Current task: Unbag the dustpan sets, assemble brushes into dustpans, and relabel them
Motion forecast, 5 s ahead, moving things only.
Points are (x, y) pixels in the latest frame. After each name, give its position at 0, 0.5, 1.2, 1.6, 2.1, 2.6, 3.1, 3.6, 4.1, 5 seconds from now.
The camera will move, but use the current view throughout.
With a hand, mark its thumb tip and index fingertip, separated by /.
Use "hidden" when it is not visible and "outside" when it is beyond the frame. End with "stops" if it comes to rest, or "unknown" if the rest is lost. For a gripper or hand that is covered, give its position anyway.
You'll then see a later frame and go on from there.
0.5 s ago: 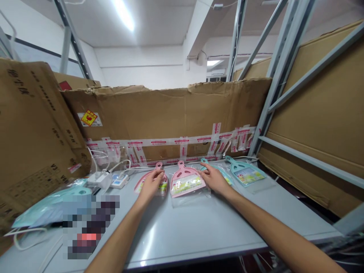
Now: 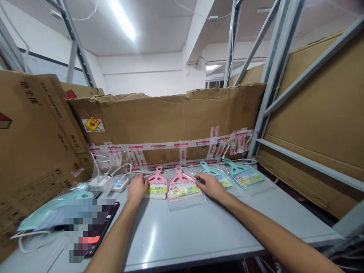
clear plastic bag: hidden hidden (180, 172) (182, 190) (190, 217) (183, 183) (180, 181) (182, 182) (183, 186) (180, 181)
left hand: (147, 179)/(147, 176) (141, 169)/(139, 166) (166, 176)/(161, 175) (163, 177)/(160, 181) (168, 195)/(160, 201) (166, 176)/(165, 172) (162, 171)/(159, 164) (167, 176)/(165, 168) (169, 179)/(167, 169) (172, 180)/(170, 178)

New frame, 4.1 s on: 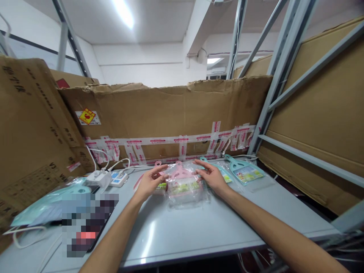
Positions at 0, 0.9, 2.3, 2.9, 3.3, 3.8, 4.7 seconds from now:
clear plastic bag: (183, 182) (180, 177) (183, 173) (183, 177) (182, 176) (181, 175) (182, 172)
left hand: (169, 175)/(166, 164) (172, 176)/(169, 173) (173, 177)/(170, 172) (173, 177)/(174, 176) (172, 177)/(170, 176) (170, 175)/(169, 175) (168, 171)/(165, 173)

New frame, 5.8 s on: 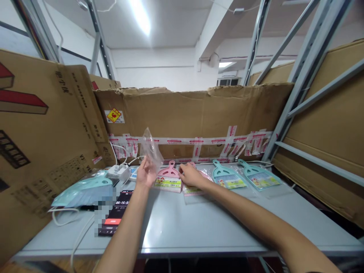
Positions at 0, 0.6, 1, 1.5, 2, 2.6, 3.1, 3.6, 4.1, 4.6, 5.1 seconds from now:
pink dustpan and brush set: (168, 179) (169, 186) (199, 183) (219, 184) (219, 200) (228, 201) (221, 199) (207, 189) (198, 170) (194, 173) (192, 169)
clear plastic bag: (151, 149) (149, 149) (158, 153) (173, 175) (182, 180) (188, 184) (189, 187) (186, 181) (180, 172) (185, 175) (187, 170)
left hand: (147, 155)/(149, 153) (144, 158)/(145, 155) (154, 158)/(152, 156) (174, 167)/(167, 159) (181, 171)/(178, 160) (184, 173)/(181, 161) (190, 177)/(185, 166) (188, 174)/(184, 170) (180, 167)/(176, 165) (178, 167)/(179, 168) (174, 167)/(178, 164)
right hand: (180, 174)/(179, 173) (178, 174)/(176, 172) (202, 170)/(201, 169) (218, 168)/(219, 167) (213, 179)/(214, 177) (218, 179)/(218, 177) (213, 177)/(217, 173) (213, 160)/(215, 165) (210, 167)/(209, 167) (207, 169)/(207, 170) (208, 162)/(204, 168)

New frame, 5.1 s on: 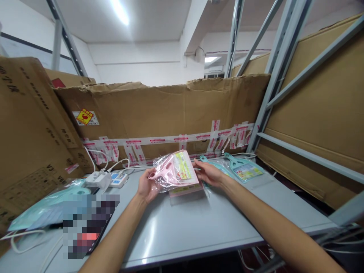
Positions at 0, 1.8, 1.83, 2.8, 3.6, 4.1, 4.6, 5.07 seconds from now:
pink dustpan and brush set: (175, 170) (181, 192) (181, 189) hidden (147, 184) stops
clear plastic bag: (172, 171) (185, 196) (185, 195) hidden (147, 186) stops
bagged teal dustpan set: (213, 167) (213, 167) (213, 167) (213, 167) (215, 171) (210, 176) stops
teal dustpan: (243, 168) (243, 168) (243, 168) (243, 168) (243, 168) (244, 169) (240, 171) (235, 170)
teal hand brush: (242, 167) (242, 167) (242, 167) (242, 167) (242, 167) (243, 168) (239, 170) (235, 169)
clear plastic bag: (246, 171) (246, 171) (246, 171) (246, 171) (246, 171) (245, 173) (242, 176) (237, 175)
colorful paper label: (248, 173) (248, 173) (248, 173) (248, 173) (248, 173) (245, 176) (242, 179) (239, 179)
left hand: (157, 169)/(162, 166) (160, 168)/(170, 169) (158, 166)/(169, 168) unknown
right hand: (193, 160)/(189, 166) (190, 175)/(187, 176) (189, 173)/(187, 175) (194, 162)/(194, 163) (197, 181)/(201, 185) (226, 159)/(230, 162) (221, 173)/(230, 177) (218, 177)/(228, 179)

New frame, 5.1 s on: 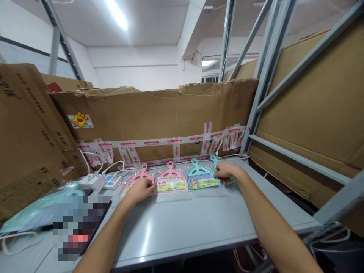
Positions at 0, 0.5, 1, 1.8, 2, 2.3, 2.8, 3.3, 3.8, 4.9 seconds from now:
teal dustpan: (225, 171) (225, 172) (228, 173) (226, 173) (227, 173) (228, 174) (226, 175) (178, 181) (168, 172) hidden
teal hand brush: (224, 171) (224, 171) (228, 172) (226, 172) (226, 172) (228, 173) (227, 175) (179, 179) (170, 171) hidden
clear plastic bag: (227, 176) (227, 177) (230, 178) (228, 178) (229, 177) (229, 179) (228, 180) (177, 190) (167, 175) (169, 165)
colorful paper label: (228, 180) (228, 177) (232, 179) (228, 179) (229, 179) (229, 181) (231, 181) (174, 189) (159, 178) hidden
left hand: (155, 186)/(150, 193) (142, 168)/(141, 176) (131, 165)/(131, 168) (142, 167)/(141, 171) (147, 168)/(146, 174) (157, 172)/(155, 177) (185, 198)/(189, 189) (177, 182)/(177, 178) (162, 177)/(162, 178) unknown
right hand: (210, 178)/(220, 180) (230, 163)/(231, 162) (234, 161)/(237, 161) (224, 156)/(226, 158) (216, 159)/(218, 156) (218, 163)/(216, 158) (213, 157)/(211, 152) (189, 159)/(184, 158) (186, 168)/(182, 163) (178, 157)/(179, 163)

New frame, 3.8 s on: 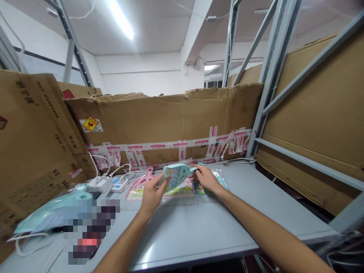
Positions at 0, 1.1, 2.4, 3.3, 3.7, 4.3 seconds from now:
teal dustpan: (176, 175) hidden (183, 190) hidden hidden (189, 180)
teal hand brush: (177, 174) hidden (182, 188) hidden hidden (187, 182)
clear plastic bag: (175, 178) (179, 168) (153, 145) (108, 170) (104, 176) (109, 175)
colorful paper label: (168, 181) hidden (168, 192) hidden hidden (173, 193)
right hand: (193, 172)/(188, 167) (186, 160)/(188, 166) (168, 131)/(161, 127) (121, 176)/(122, 178) (130, 178)/(129, 174) (197, 160)/(198, 157)

